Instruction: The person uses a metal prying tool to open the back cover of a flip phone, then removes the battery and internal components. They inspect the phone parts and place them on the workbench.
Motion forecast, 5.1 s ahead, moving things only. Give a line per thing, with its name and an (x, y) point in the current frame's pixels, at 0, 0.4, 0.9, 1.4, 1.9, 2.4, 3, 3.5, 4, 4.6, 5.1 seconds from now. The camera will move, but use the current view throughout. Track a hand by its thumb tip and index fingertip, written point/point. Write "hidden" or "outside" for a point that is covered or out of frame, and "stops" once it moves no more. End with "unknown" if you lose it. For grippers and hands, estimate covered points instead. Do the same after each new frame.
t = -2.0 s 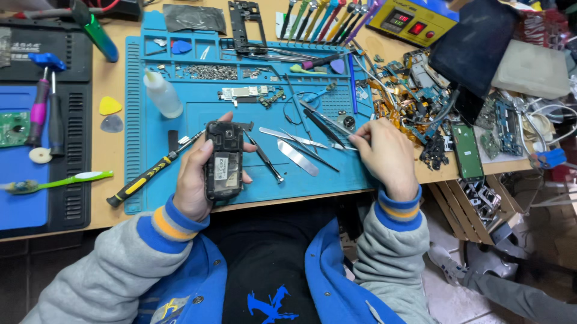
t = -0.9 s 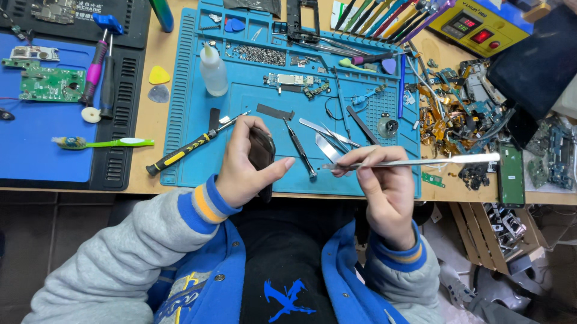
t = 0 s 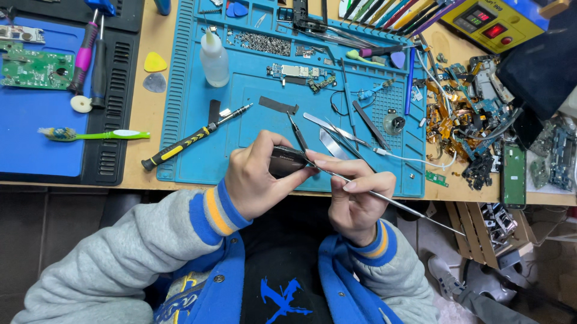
small black mobile phone: (285, 161) (292, 165) (294, 171) (295, 175) (289, 167) (289, 163) (293, 167) (295, 168) (299, 175) (299, 168) (297, 166)
long metal prying tool: (388, 200) (375, 213) (390, 216) (398, 217) (375, 201) (360, 224) (363, 226) (377, 218) (402, 200) (364, 229) (357, 219)
left hand: (308, 166)/(285, 152) (312, 167)/(294, 156) (313, 171)/(297, 162) (314, 174)/(297, 166) (308, 168)/(286, 157) (311, 165)/(289, 151) (312, 169)/(292, 157) (314, 169)/(295, 158) (317, 175)/(300, 166) (313, 176)/(299, 158) (313, 172)/(299, 154)
right hand: (333, 176)/(344, 184) (328, 187)/(336, 197) (334, 191)/(339, 201) (336, 192)/(341, 204) (330, 185)/(353, 198) (318, 183)/(329, 205) (315, 185)/(330, 208) (319, 181)/(341, 200) (333, 181)/(363, 192) (316, 183)/(332, 206) (311, 179)/(327, 199)

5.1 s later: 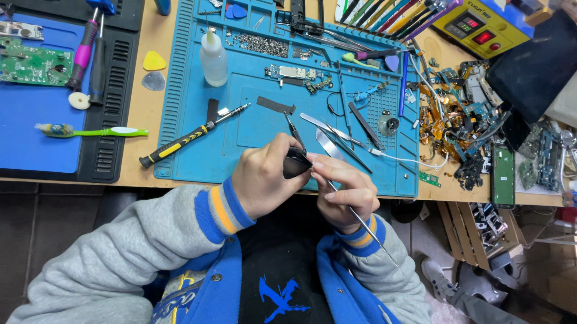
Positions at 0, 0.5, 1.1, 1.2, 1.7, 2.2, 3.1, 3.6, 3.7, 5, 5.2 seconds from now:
small black mobile phone: (295, 163) (300, 170) (296, 170) (298, 173) (288, 191) (286, 195) (289, 192) (287, 193) (287, 193) (288, 186) (286, 184)
long metal prying tool: (354, 213) (395, 197) (397, 222) (404, 225) (411, 227) (383, 252) (341, 269) (351, 257) (349, 261) (353, 219) (346, 212)
left hand: (311, 169)/(298, 151) (315, 178)/(302, 161) (323, 180)/(304, 162) (322, 183)/(303, 167) (316, 203)/(295, 184) (315, 206)/(292, 187) (309, 201)/(289, 180) (316, 197)/(293, 183) (317, 195)/(293, 183) (311, 180)/(291, 180) (309, 176)/(288, 179)
right hand: (310, 174)/(325, 194) (323, 174)/(350, 185) (339, 196)/(366, 209) (348, 199)/(376, 210) (356, 201)/(382, 214) (315, 220)/(335, 237) (317, 248)/(318, 249) (302, 223)/(310, 235) (303, 224)/(310, 234) (311, 207)/(332, 220) (308, 202)/(330, 212)

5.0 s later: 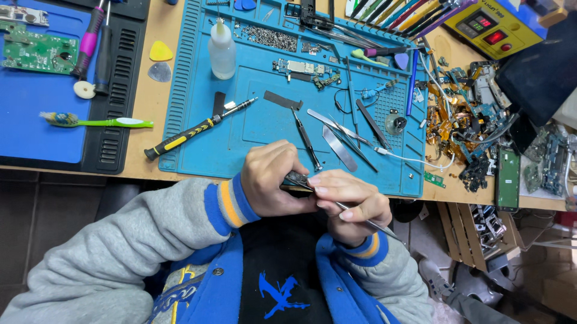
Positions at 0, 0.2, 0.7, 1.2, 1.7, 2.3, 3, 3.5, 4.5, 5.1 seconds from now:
small black mobile phone: (296, 182) (295, 179) (311, 182) (308, 183) (311, 183) (307, 179) (312, 184) (310, 183) (295, 176) (290, 175)
long metal prying tool: (361, 217) (353, 209) (374, 226) (368, 209) (383, 222) (362, 206) (375, 222) (361, 243) (384, 208) (372, 216)
left hand: (319, 176)/(299, 175) (318, 172)/(297, 174) (333, 190)/(316, 176) (303, 167)/(291, 174) (303, 170)/(295, 174) (296, 179)/(291, 172) (304, 168)/(294, 174) (302, 169)/(294, 173) (282, 173)/(284, 169) (291, 177)/(286, 167)
right hand: (318, 204)/(339, 217) (315, 198)/(337, 209) (328, 207)/(352, 223) (334, 202)/(353, 211) (328, 202)/(350, 219) (332, 196)/(352, 208) (328, 202)/(346, 217) (321, 207)/(333, 225) (327, 192)/(352, 200) (307, 187)/(326, 200)

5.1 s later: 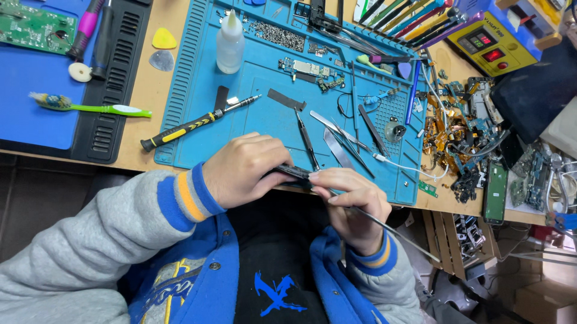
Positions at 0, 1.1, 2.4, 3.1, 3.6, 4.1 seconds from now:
small black mobile phone: (291, 175) (318, 158) (319, 175) (303, 172) (306, 178) (304, 177)
long metal prying tool: (374, 220) (395, 177) (385, 233) (393, 235) (357, 242) (403, 229)
left hand: (292, 176)/(288, 166) (328, 180)/(327, 154) (329, 189)/(315, 158) (320, 189)/(294, 166) (329, 187)/(296, 176) (325, 186)/(297, 171)
right hand: (311, 187)/(330, 201) (340, 166)/(361, 173) (339, 199)/(358, 216) (329, 197)/(348, 210) (321, 204)/(331, 221) (335, 198)/(353, 211)

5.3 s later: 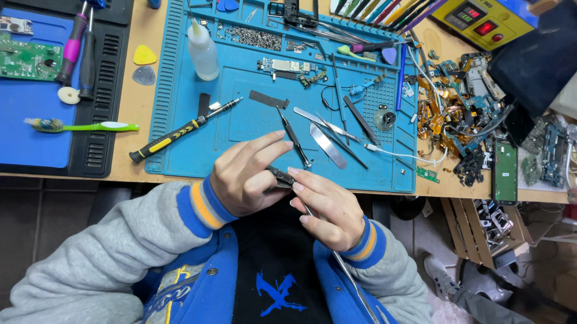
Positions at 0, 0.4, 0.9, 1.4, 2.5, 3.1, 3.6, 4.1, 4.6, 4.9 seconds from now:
small black mobile phone: (279, 177) (280, 176) (279, 177) (270, 183) (269, 179) (253, 152) (254, 149) (257, 147) (256, 148) (253, 150)
long metal prying tool: (335, 254) (330, 257) (343, 226) (366, 241) (377, 206) (358, 197) (328, 208) (330, 203) (324, 197) (323, 194)
left hand: (298, 176)/(275, 180) (301, 172)/(277, 179) (303, 177)/(275, 177) (285, 190)/(272, 195) (296, 177)/(271, 186) (266, 124)/(246, 114) (268, 124)/(242, 110) (268, 119)/(247, 111) (253, 106)/(248, 108) (250, 108)/(243, 109)
right hand: (293, 204)/(297, 216) (291, 202)/(296, 214) (299, 198)/(311, 210) (298, 205)/(309, 219) (305, 198)/(319, 205) (308, 168)/(325, 181) (283, 182)/(299, 194) (288, 175)/(305, 188) (283, 170)/(296, 170) (280, 169)/(292, 169)

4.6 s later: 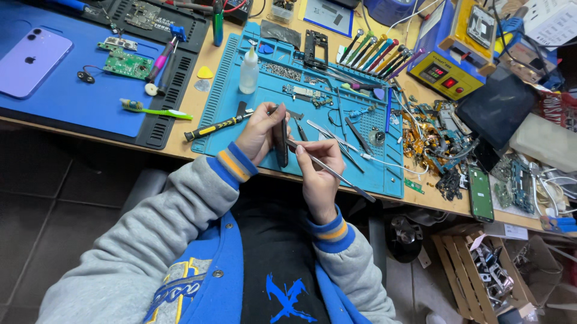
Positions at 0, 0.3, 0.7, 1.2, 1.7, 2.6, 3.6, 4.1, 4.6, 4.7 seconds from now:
small black mobile phone: (280, 138) (278, 138) (279, 136) (274, 133) (275, 139) (294, 148) (305, 155) (296, 151) (289, 149) (288, 151)
long metal prying tool: (331, 171) (331, 168) (333, 165) (335, 172) (340, 174) (368, 184) (375, 175) (335, 206) (358, 186) (360, 183)
left hand: (283, 103)/(278, 109) (282, 104)/(275, 108) (285, 106)/(275, 108) (270, 97)/(275, 113) (274, 102)/(276, 111) (310, 162)/(291, 137) (316, 165)/(304, 148) (312, 158)/(293, 144) (306, 156)/(281, 140) (306, 158)/(280, 141)
right hand: (301, 147)/(311, 149) (300, 145)/(308, 148) (297, 148)/(318, 148) (299, 153)/(315, 152) (304, 153)/(317, 154) (320, 160)/(338, 169) (329, 162)/(343, 171) (315, 161)/(319, 181) (313, 161)/(327, 172) (315, 161)/(332, 173)

